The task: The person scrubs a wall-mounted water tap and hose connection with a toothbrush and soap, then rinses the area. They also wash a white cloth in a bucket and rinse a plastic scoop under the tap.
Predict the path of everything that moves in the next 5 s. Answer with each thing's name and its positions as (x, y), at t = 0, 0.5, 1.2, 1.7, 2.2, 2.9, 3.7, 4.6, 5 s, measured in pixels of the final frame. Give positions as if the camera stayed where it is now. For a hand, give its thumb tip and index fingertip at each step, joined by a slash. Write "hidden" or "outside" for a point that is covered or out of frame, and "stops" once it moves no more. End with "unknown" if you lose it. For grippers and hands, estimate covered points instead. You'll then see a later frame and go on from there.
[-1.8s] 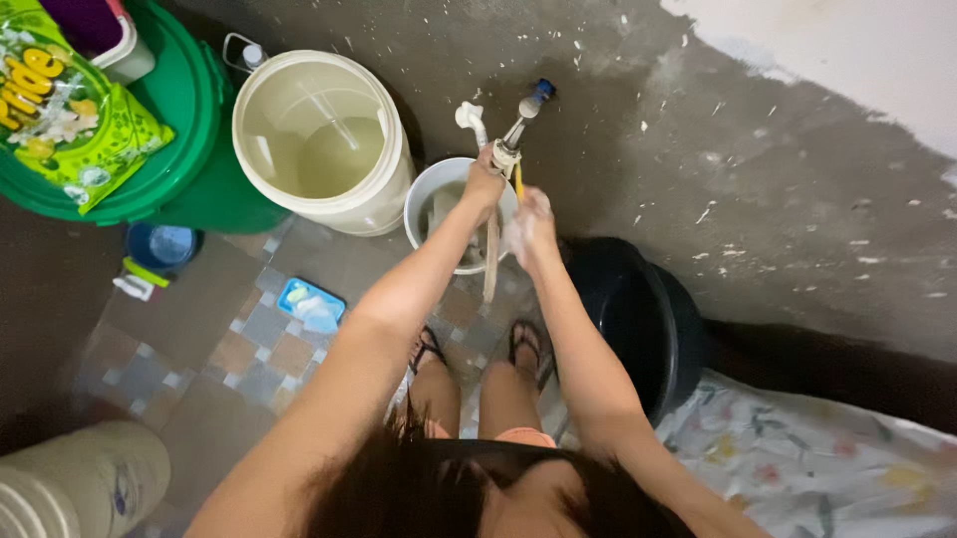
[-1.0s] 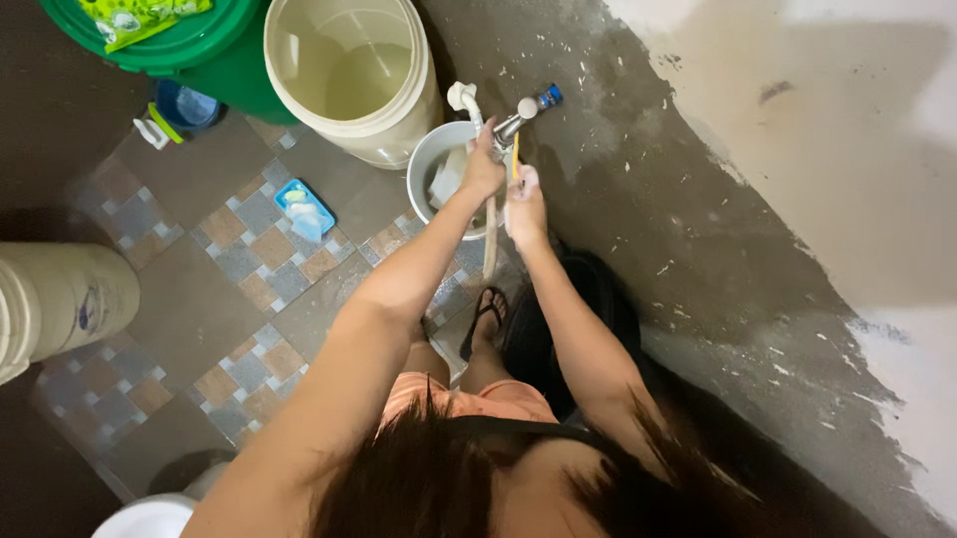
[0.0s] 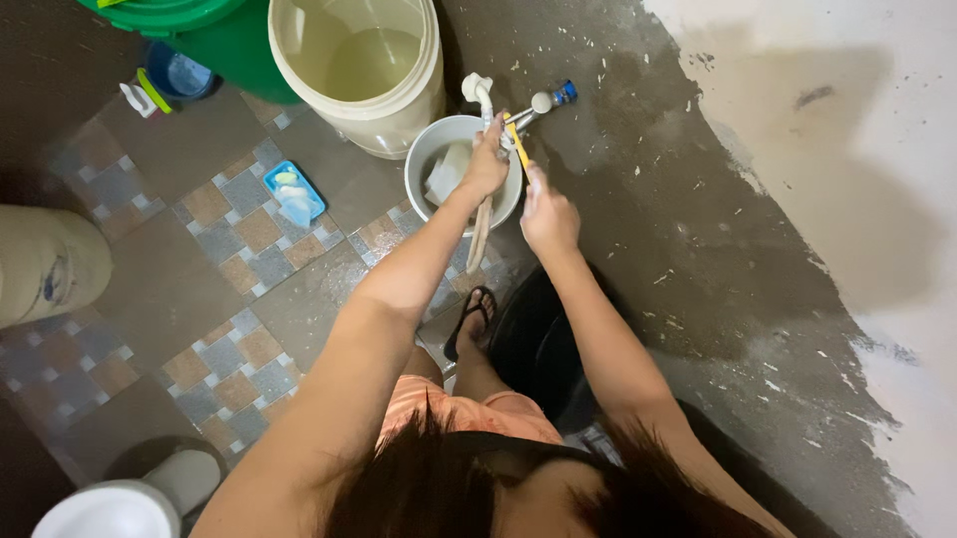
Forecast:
yellow toothbrush: (523, 157) (524, 168) (547, 155) (544, 149) (562, 179) (526, 148) (561, 124) (556, 146) (560, 150)
right hand: (530, 189)/(532, 164) (532, 207)/(534, 182) (558, 194)/(559, 161) (556, 185)/(555, 158) (559, 205)/(562, 187) (502, 173)/(517, 156) (560, 168)/(571, 139) (566, 165)/(552, 151) (570, 161)/(554, 150)

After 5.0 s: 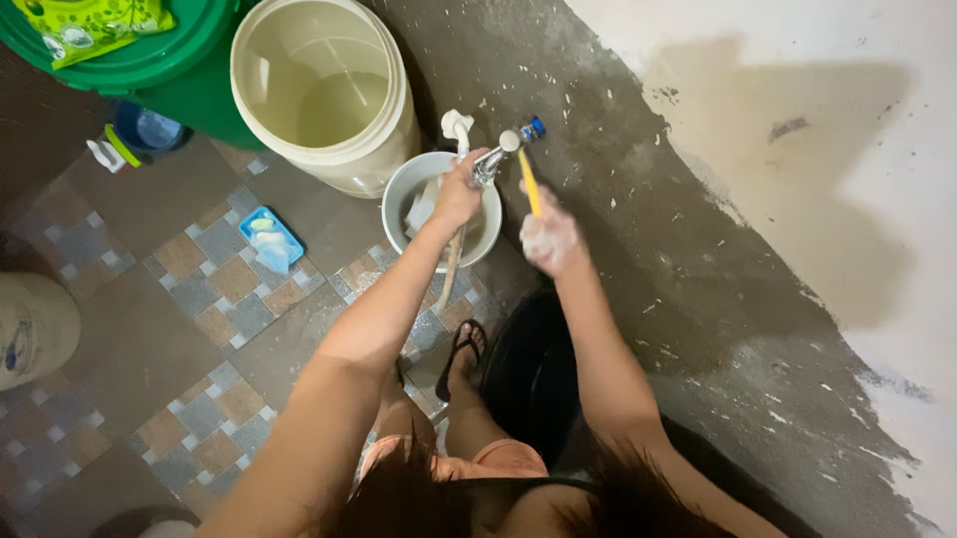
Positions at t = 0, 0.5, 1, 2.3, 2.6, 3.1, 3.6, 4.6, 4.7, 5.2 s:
yellow toothbrush: (531, 185) (529, 184) (517, 200) (504, 193) (517, 178) (527, 166) (530, 222) (524, 182) (517, 177) (500, 198)
beige hose with white connectors: (453, 260) (451, 257) (450, 260) (448, 286) (454, 281) (454, 280) (453, 279) (445, 275) (446, 275) (453, 271)
left hand: (478, 187)/(487, 151) (479, 187)/(486, 152) (479, 183)/(486, 146) (481, 168)/(475, 166) (481, 160)/(482, 153) (483, 162)/(496, 142) (480, 165)/(493, 145) (477, 177)/(479, 149) (478, 176)/(482, 151) (483, 183)/(475, 155)
right hand: (542, 197)/(525, 185) (545, 202)/(526, 192) (530, 210)/(514, 199) (529, 221)/(523, 197) (532, 217)/(534, 188) (536, 210)/(536, 182) (534, 255)/(533, 229) (553, 220)/(537, 183) (545, 219)/(531, 180) (520, 222)/(515, 202)

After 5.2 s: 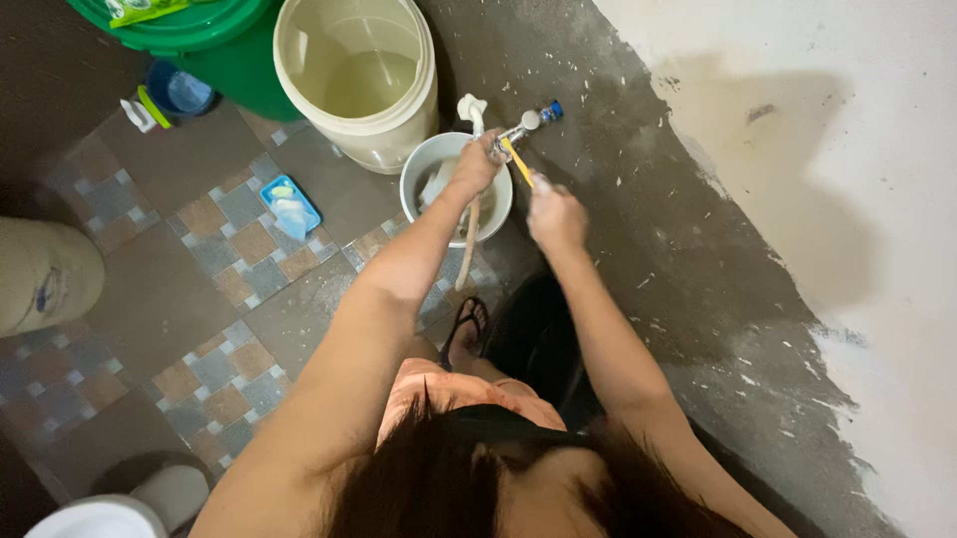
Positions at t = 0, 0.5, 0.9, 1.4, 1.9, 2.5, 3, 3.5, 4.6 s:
yellow toothbrush: (522, 167) (513, 166) (515, 175) (513, 160) (516, 187) (503, 173) (508, 176) (508, 167) (504, 169)
right hand: (537, 189)/(534, 172) (522, 198)/(520, 174) (523, 206)/(523, 181) (523, 195)/(520, 172) (532, 214)/(526, 190) (524, 200)/(518, 179) (528, 202)/(523, 182) (524, 197)/(518, 175) (523, 207)/(515, 176)

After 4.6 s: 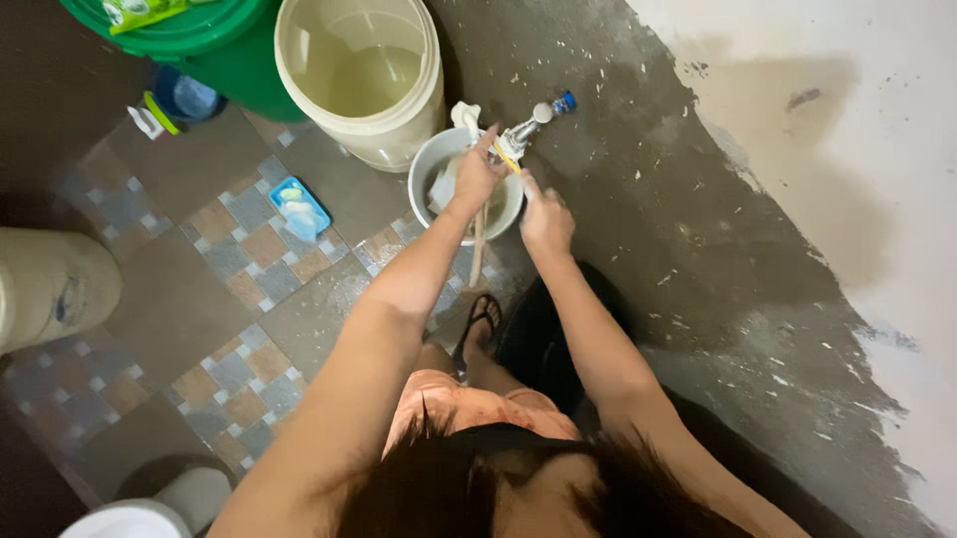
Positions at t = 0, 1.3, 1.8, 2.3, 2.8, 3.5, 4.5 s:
yellow toothbrush: (516, 167) (526, 183) (538, 174) (543, 202) (537, 169) (532, 189) (517, 181)
beige hose with white connectors: (478, 239) (485, 239) (488, 238) (485, 240) (484, 240) (477, 245) (452, 261)
left hand: (512, 170)/(496, 124) (521, 162)/(501, 128) (523, 159)/(504, 122) (522, 161)/(503, 124) (520, 156)/(506, 121) (511, 160)/(506, 123) (458, 192)/(449, 169)
right hand: (537, 206)/(527, 173) (530, 198)/(530, 188) (551, 179)/(543, 173) (553, 220)/(547, 206) (542, 194)/(545, 177) (541, 222)/(544, 206) (539, 215)/(527, 201)

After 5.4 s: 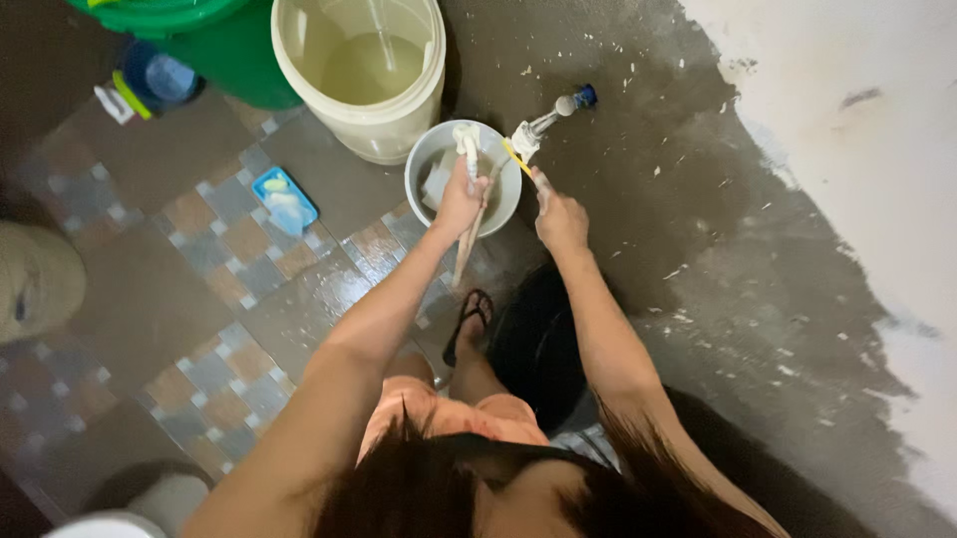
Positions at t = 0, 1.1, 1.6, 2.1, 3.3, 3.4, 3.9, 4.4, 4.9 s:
yellow toothbrush: (525, 167) (525, 189) (523, 194) (528, 194) (507, 208) (511, 205) (503, 205) (511, 176) (502, 197)
beige hose with white connectors: (465, 244) (451, 228) (461, 230) (472, 237) (482, 248) (473, 238) (464, 224) (465, 229) (472, 226)
left hand: (484, 181)/(476, 153) (497, 146)/(503, 135) (501, 150)/(511, 150) (507, 147)/(511, 144) (522, 162)/(501, 137) (511, 164)/(502, 136) (512, 140)/(517, 133) stops
right hand: (542, 197)/(535, 168) (535, 210)/(537, 208) (533, 212)/(535, 208) (532, 212)/(539, 207) (508, 222)/(509, 199) (512, 223)/(514, 200) (497, 220)/(502, 196) (506, 187)/(502, 170) (494, 212)/(505, 193)

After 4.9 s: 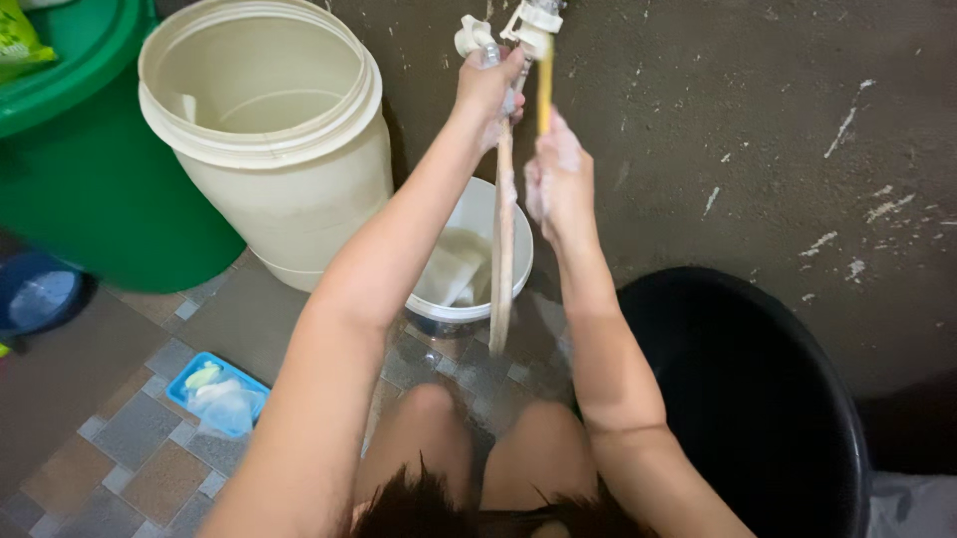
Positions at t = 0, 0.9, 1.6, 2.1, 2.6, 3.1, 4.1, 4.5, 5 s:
yellow toothbrush: (544, 102) (545, 57) (560, 77) (558, 117) (541, 104) (538, 120) (509, 177) (534, 185) (544, 65)
beige hose with white connectors: (502, 239) (508, 241) (512, 244) (509, 249) (511, 246) (504, 240) (466, 256) (453, 260) (429, 281)
left hand: (518, 54)/(509, 58) (522, 60)/(508, 56) (513, 89)/(501, 71) (511, 95)/(498, 68) (523, 61)/(507, 60) (524, 60)/(511, 58) (516, 72)/(509, 91) (489, 75)/(486, 93) (425, 97)/(434, 103)
right hand: (543, 132)/(546, 100) (604, 90)/(567, 63) (584, 97)/(578, 79) (568, 141)/(563, 126) (552, 129)/(535, 107) (552, 131)/(530, 111) (518, 189)/(506, 171) (544, 195)/(542, 173) (578, 95)/(551, 56)

